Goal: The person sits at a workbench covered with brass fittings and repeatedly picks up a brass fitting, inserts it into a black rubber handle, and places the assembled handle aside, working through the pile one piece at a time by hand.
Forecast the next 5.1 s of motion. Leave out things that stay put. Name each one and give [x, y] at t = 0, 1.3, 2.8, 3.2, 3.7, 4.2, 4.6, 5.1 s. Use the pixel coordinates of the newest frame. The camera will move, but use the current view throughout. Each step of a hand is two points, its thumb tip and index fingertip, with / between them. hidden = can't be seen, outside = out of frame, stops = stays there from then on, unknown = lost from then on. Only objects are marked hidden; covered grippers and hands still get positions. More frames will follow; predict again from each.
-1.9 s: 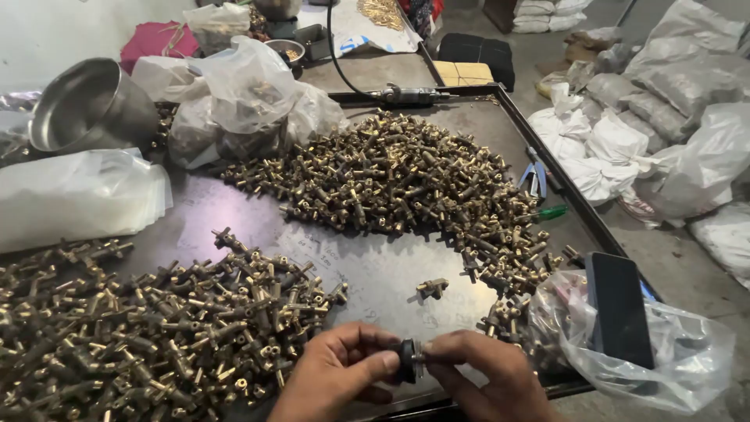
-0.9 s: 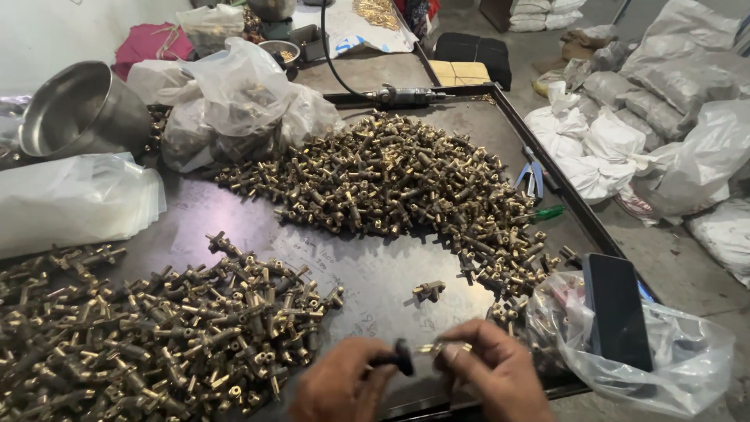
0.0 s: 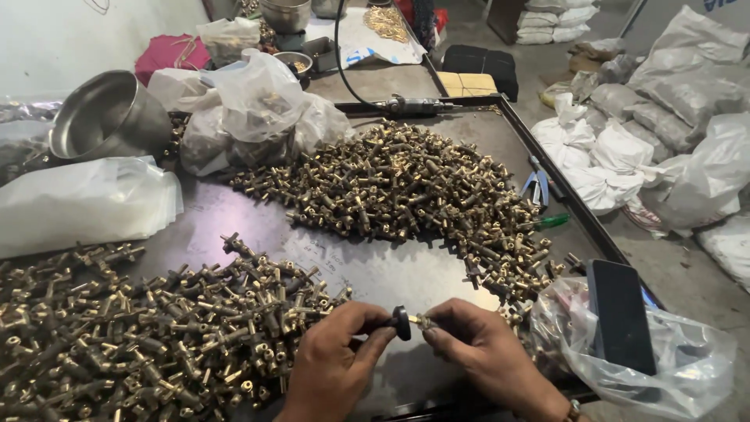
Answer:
black rubber handle: [400, 322] [409, 351] [402, 330] [410, 337] [417, 352] [361, 333] [375, 355] [378, 298]
brass fitting: [422, 321] [426, 350] [430, 325] [427, 337] [436, 351] [448, 307] hidden hidden
left hand: [391, 334]/[385, 321] [397, 362]/[395, 347] [392, 340]/[388, 323] [394, 341]/[397, 332] [401, 367]/[404, 347] [354, 347]/[346, 334] [365, 373]/[362, 358] [360, 301]/[364, 298]
right hand: [429, 333]/[422, 329] [438, 355]/[428, 349] [439, 327]/[426, 322] [435, 344]/[427, 329] [440, 345]/[430, 350] [456, 316]/[444, 319] [456, 249]/[466, 225] [478, 256]/[492, 242]

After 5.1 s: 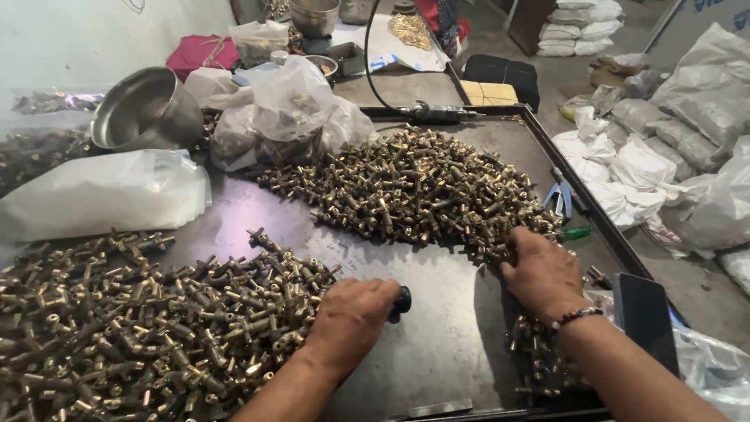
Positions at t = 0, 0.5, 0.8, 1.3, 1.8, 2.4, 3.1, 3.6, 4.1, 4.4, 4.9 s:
black rubber handle: [401, 301] [343, 288] [293, 277] [334, 261] [308, 293] [338, 344] [343, 356] [351, 359] [359, 362] [372, 359] [428, 304]
brass fitting: hidden hidden hidden hidden hidden hidden hidden hidden hidden [471, 238] [444, 295]
heap of brass fittings: [428, 193] [432, 192] [424, 193] [438, 194] [431, 192] [432, 195] [417, 191] [428, 200] [453, 209] stops
left hand: [382, 303]/[387, 300] [321, 294]/[327, 294] [278, 283]/[281, 278] [328, 265]/[321, 261] [296, 300]/[294, 290] [326, 360]/[321, 344] [339, 377]/[339, 358] [348, 379]/[345, 362] [355, 376]/[358, 356] [368, 360]/[373, 348] [415, 310]/[412, 296]
right hand: [501, 265]/[516, 251] [445, 242]/[457, 197] [434, 236]/[444, 188] [418, 235]/[421, 184] [446, 281]/[444, 266] [361, 236]/[350, 201] [390, 279]/[390, 254] [337, 248]/[328, 234] [401, 301]/[409, 296] [472, 239]/[471, 233] [461, 283]/[449, 301]

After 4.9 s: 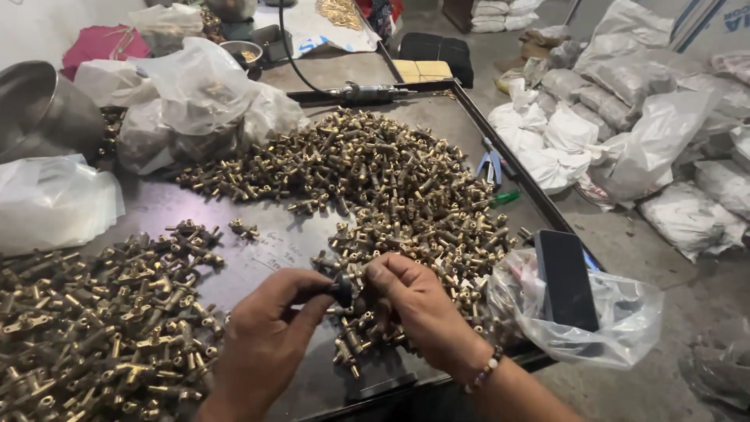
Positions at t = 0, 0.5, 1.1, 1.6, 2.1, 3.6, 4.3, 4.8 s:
black rubber handle: [341, 291] [348, 287] [357, 301] [306, 331] [295, 332] [350, 324] [291, 370] [312, 376]
brass fitting: [361, 279] [368, 284] [373, 287] hidden hidden hidden hidden hidden
brass fitting: hidden hidden hidden hidden [321, 294] [370, 317] hidden hidden
left hand: [327, 299]/[325, 285] [333, 297]/[328, 285] [342, 316]/[341, 297] [294, 349]/[290, 329] [287, 345]/[279, 328] [331, 345]/[332, 328] [285, 362]/[280, 346] [310, 384]/[316, 361]
right hand: [377, 265]/[367, 284] [382, 270]/[375, 293] [374, 287]/[370, 307] [316, 279]/[305, 246] [335, 301]/[334, 297] [374, 308]/[374, 331] [342, 364]/[327, 360] [369, 312]/[365, 310]

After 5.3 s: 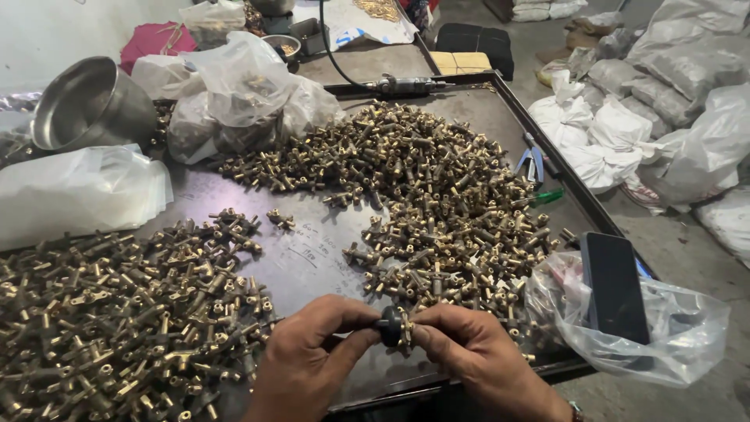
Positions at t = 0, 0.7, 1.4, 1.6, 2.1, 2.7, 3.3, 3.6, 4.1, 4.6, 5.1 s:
black rubber handle: [389, 326] [390, 339] [357, 343] [359, 346] [369, 338] [400, 335] [400, 348] [392, 349] [352, 337] [354, 332] [380, 342]
brass fitting: hidden hidden hidden hidden [425, 312] [420, 337] [415, 344] [417, 343] hidden hidden hidden
brass fitting: [374, 322] [374, 322] [374, 322] [374, 322] [374, 322] [374, 322] [374, 322] [374, 322] [376, 320] [386, 326] [397, 338]
left hand: [373, 336]/[375, 322] [376, 353]/[375, 333] [347, 355]/[343, 337] [349, 358]/[347, 343] [356, 351]/[357, 329] [388, 351]/[389, 333] [385, 360]/[385, 342] [378, 367]/[378, 350] [339, 353]/[334, 332] [341, 349]/[339, 332] [366, 352]/[367, 338]
right hand: [421, 335]/[408, 334] [415, 329]/[415, 355] [410, 339]/[396, 319] [414, 353]/[407, 333] [440, 324]/[435, 309] [432, 337]/[420, 348] [423, 344]/[424, 350] [431, 328]/[433, 354] [366, 323]/[368, 302] [395, 345]/[395, 322] [408, 352]/[402, 337]

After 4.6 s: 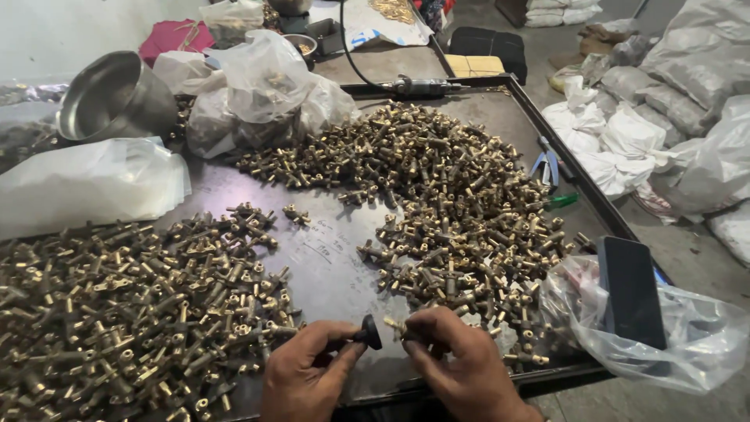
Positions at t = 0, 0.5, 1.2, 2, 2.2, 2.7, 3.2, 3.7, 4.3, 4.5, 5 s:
black rubber handle: [369, 333] [395, 344] [407, 344] [381, 338] [385, 335] [400, 324] [397, 340] [413, 339] [377, 336] [377, 338] [391, 325]
brass fitting: [401, 328] [411, 341] [422, 339] hidden hidden hidden hidden hidden hidden hidden hidden
brass fitting: hidden hidden hidden hidden [459, 300] [426, 320] [419, 339] [434, 338] hidden hidden hidden
left hand: [357, 349]/[354, 333] [381, 353]/[382, 339] [391, 361]/[391, 342] [376, 348]/[368, 334] [375, 348]/[369, 330] [389, 337]/[385, 318] [383, 338]/[388, 330] [399, 354]/[399, 335] [367, 348]/[363, 328] [369, 348]/[363, 328] [380, 339]/[378, 327]
right hand: [409, 348]/[410, 324] [422, 355]/[417, 339] [431, 340]/[421, 335] [439, 298]/[457, 286] [440, 301]/[456, 289] [447, 326]/[438, 315] [438, 349]/[432, 331] [447, 336]/[441, 336] [411, 331]/[388, 313] [416, 331]/[414, 330] [442, 314]/[439, 301]

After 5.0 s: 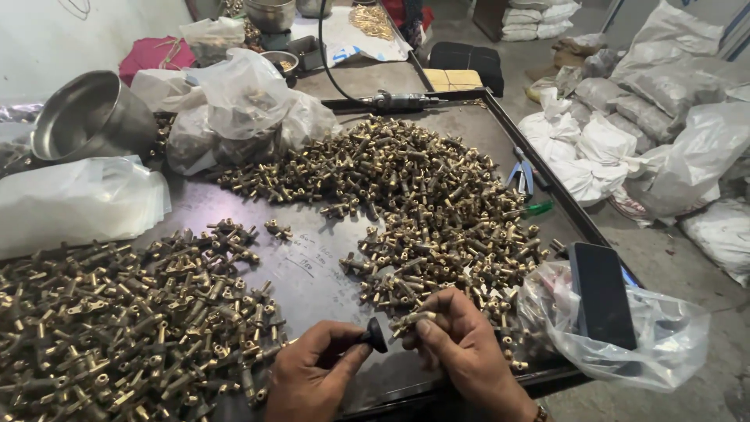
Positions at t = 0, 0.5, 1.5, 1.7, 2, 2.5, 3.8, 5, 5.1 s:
black rubber handle: [374, 335] [387, 334] [356, 329] [360, 338] [358, 337] [341, 321] [368, 341] [350, 325] [349, 323]
brass fitting: [411, 322] [404, 333] [405, 299] [265, 276] hidden hidden hidden hidden hidden
brass fitting: [354, 266] [354, 266] [354, 266] [352, 266] [350, 267] [372, 296] [384, 342] hidden hidden
brass fitting: hidden hidden hidden hidden hidden hidden hidden [352, 262] [366, 248]
left hand: [363, 350]/[361, 337] [373, 346]/[373, 332] [344, 349]/[343, 332] [352, 352]/[347, 333] [348, 349]/[341, 332] [333, 336]/[329, 326] [353, 355]/[355, 336] [338, 335]/[338, 329] [337, 333]/[337, 325]
right hand: [423, 322]/[421, 310] [414, 342]/[407, 328] [414, 302]/[404, 296] [344, 286]/[337, 254] [349, 282]/[363, 270] [387, 307]/[386, 301] [393, 350]/[388, 336] [355, 274]/[361, 269] [364, 273]/[373, 268]

